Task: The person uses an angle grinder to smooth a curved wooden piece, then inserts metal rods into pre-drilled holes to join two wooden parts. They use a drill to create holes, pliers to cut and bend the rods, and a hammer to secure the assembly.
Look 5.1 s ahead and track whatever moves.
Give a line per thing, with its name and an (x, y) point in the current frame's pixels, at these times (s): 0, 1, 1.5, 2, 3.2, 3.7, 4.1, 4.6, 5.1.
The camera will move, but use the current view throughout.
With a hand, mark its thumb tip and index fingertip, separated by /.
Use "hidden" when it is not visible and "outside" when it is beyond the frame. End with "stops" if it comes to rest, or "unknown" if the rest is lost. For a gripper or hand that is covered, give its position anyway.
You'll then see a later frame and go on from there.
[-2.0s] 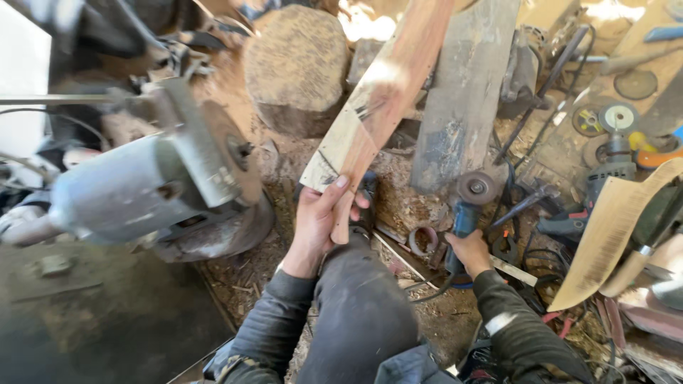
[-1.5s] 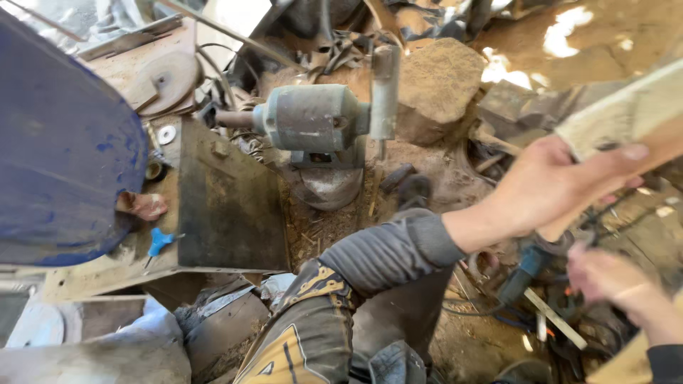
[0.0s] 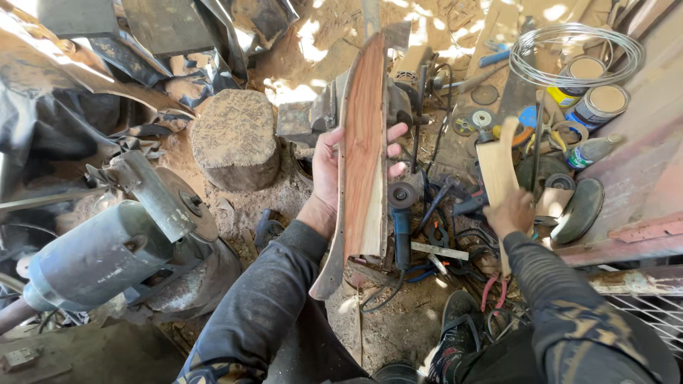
reddish curved wooden sheath half: (363, 155) (402, 152) (383, 152) (372, 149) hidden (361, 154) (344, 133) (344, 137) (347, 140)
pale curved wooden sheath half: (498, 176) (429, 203) (422, 187) (420, 192) (356, 140) (354, 151) (333, 143) (326, 149) (331, 155)
left hand: (339, 125)/(387, 118) (404, 162)/(422, 160) (396, 173)/(406, 151) (387, 168)/(392, 145) (326, 110)/(360, 93) (363, 114)/(337, 108) (318, 102)/(342, 100) (308, 102)/(336, 91) (314, 103)/(343, 93)
right hand: (481, 208)/(518, 190) (428, 183)/(435, 185) (421, 193)/(422, 162) (445, 178)/(444, 140) (401, 189)/(400, 171) (378, 217)/(390, 174) (381, 222)/(382, 179) (383, 223)/(383, 194) (383, 224)/(384, 197)

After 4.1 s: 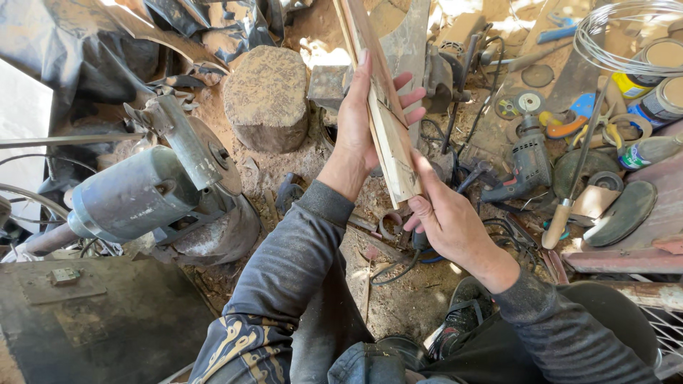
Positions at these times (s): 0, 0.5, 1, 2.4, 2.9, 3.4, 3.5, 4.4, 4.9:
reddish curved wooden sheath half: (384, 98) (384, 102) (386, 107) hidden (366, 177) (356, 185) (360, 177) (403, 92) (369, 55)
pale curved wooden sheath half: (372, 107) (364, 113) (368, 121) hidden hidden hidden hidden (380, 81) hidden
bent metal wire rod: hidden hidden hidden hidden hidden hidden hidden (643, 152) (511, 167)
right hand: (412, 197)/(418, 152) (413, 199)/(416, 169) (412, 200)/(417, 172) (528, 169)/(526, 175) (484, 294)/(480, 293) (515, 256)/(511, 257) (532, 233)/(528, 233) (611, 184)/(592, 194) (459, 227)/(460, 223)

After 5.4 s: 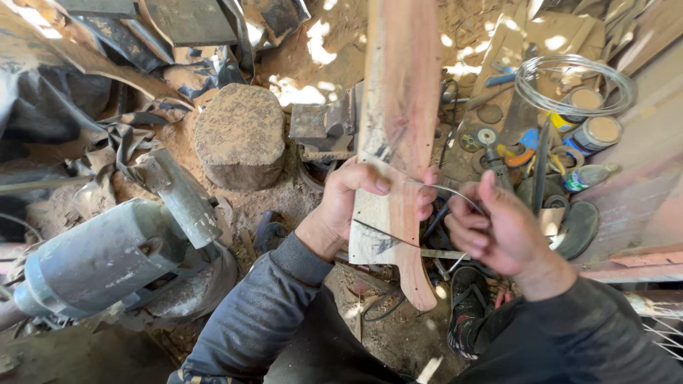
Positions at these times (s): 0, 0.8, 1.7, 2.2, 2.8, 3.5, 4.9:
reddish curved wooden sheath half: (399, 112) (401, 129) (398, 140) (401, 139) (375, 132) (376, 131) (415, 197)
pale curved wooden sheath half: hidden (387, 122) (389, 138) (390, 138) (362, 121) hidden (422, 199)
bent metal wire rod: (464, 198) (441, 243) (468, 250) (454, 240) (450, 221) (475, 216) (514, 175)
left hand: (377, 186)/(428, 132) (405, 161)/(414, 150) (405, 174)/(405, 158) (404, 170)/(405, 160) (386, 148)/(380, 131) (411, 146)/(418, 120) (451, 185)/(450, 154)
right hand: (489, 182)/(469, 217) (442, 243)/(465, 255) (428, 261)/(454, 259) (432, 250)/(414, 234) (444, 221)/(430, 216) (495, 155)/(475, 154) (508, 176)/(503, 158)

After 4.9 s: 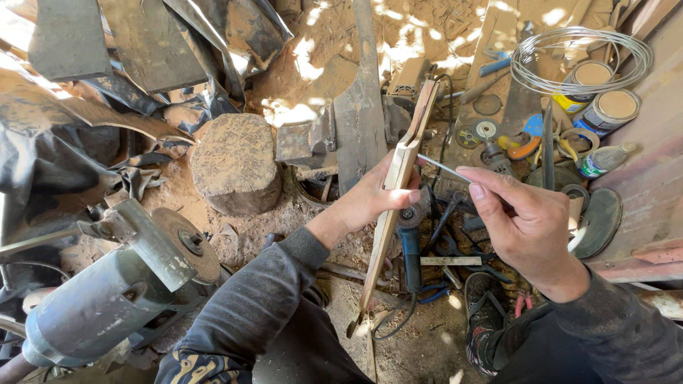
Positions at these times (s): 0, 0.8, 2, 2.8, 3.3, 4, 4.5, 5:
reddish curved wooden sheath half: (388, 213) (396, 225) (391, 232) (396, 233) (397, 239) (403, 237) (404, 241) (398, 244)
pale curved wooden sheath half: (396, 215) (404, 230) (398, 237) (405, 237) (414, 247) (428, 238) (429, 240) (425, 247)
bent metal wire rod: (480, 183) (502, 215) (519, 213) (518, 216) (495, 215) (501, 227) (530, 227) (493, 231)
left hand: (420, 199)/(423, 162) (423, 214)/(438, 173) (432, 223)/(427, 184) (420, 210)/(435, 193) (433, 223)/(432, 186) (417, 216)/(438, 187) (421, 223)/(441, 193) (432, 230)/(434, 186)
right hand: (474, 185)/(467, 166) (466, 213)/(451, 193) (476, 214)/(463, 201) (481, 218)/(468, 200) (482, 216)/(459, 221) (475, 227)/(467, 217) (482, 229)/(471, 212) (478, 239)/(470, 226)

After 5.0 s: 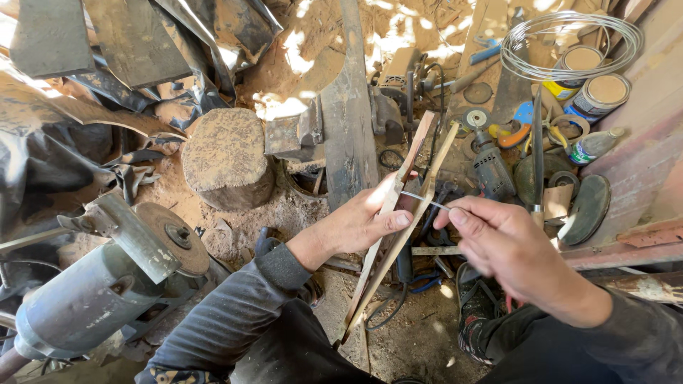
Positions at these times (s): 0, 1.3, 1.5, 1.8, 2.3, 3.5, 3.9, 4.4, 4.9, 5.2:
reddish curved wooden sheath half: (378, 233) (400, 222) (401, 224) (406, 213) (406, 207) (391, 195) (389, 197) (394, 194) (375, 212) (379, 211)
pale curved wooden sheath half: (404, 235) (423, 231) (422, 232) (427, 214) (421, 210) (401, 197) (399, 196) (415, 186) (387, 207) (392, 206)
bent metal wire rod: (470, 217) (513, 185) (520, 192) (519, 201) (505, 198) (494, 188) (498, 194) (469, 212) (466, 215) (457, 226)
left hand: (408, 216)/(415, 174) (435, 254)/(421, 149) (439, 256)/(416, 148) (427, 244)/(411, 144) (425, 238)/(405, 145) (402, 215)/(405, 140) (397, 216)/(397, 137) (418, 217)/(366, 133) (393, 230)/(388, 128) (402, 227)/(398, 136)
right hand: (454, 225)/(448, 212) (446, 221)/(449, 199) (439, 229)/(445, 208) (436, 239)/(436, 218) (432, 231)/(427, 220) (430, 231)/(445, 214) (452, 228)/(477, 236) (471, 184)/(494, 212) (447, 218)/(478, 226) (458, 228)/(487, 254)

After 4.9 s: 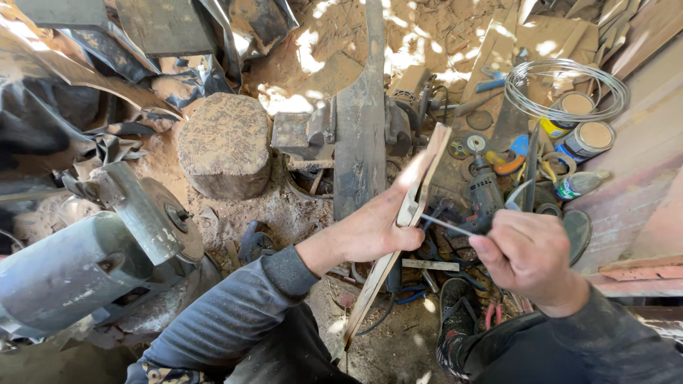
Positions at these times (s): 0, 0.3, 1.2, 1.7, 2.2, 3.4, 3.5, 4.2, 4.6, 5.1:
reddish curved wooden sheath half: (403, 219) (404, 219) (415, 225) (417, 223) (421, 229) (419, 231) (415, 229) (435, 224) (403, 224) (379, 218)
pale curved wooden sheath half: (416, 215) (418, 215) (430, 222) (431, 220) (435, 225) (432, 228) (429, 226) (449, 218) (413, 226) (395, 216)
bent metal wire rod: (491, 233) (474, 242) (525, 220) (520, 223) (521, 225) (491, 249) (470, 251) (495, 214) (478, 164) (428, 116)
left hand: (419, 238)/(428, 140) (427, 237)/(431, 149) (426, 244)/(438, 157) (429, 246)/(440, 159) (429, 250)/(433, 165) (430, 252)/(434, 164) (427, 250)/(435, 160) (450, 250)/(430, 159) (439, 201)/(402, 126) (388, 111)/(343, 106)
right hand: (473, 233)/(500, 244) (476, 244)/(500, 272) (476, 247)/(499, 249) (480, 248)/(501, 255) (478, 253)/(505, 259) (475, 258)/(497, 267) (470, 254)/(491, 277) (479, 240)/(498, 244) (487, 218)/(498, 191) (382, 254)/(390, 230)

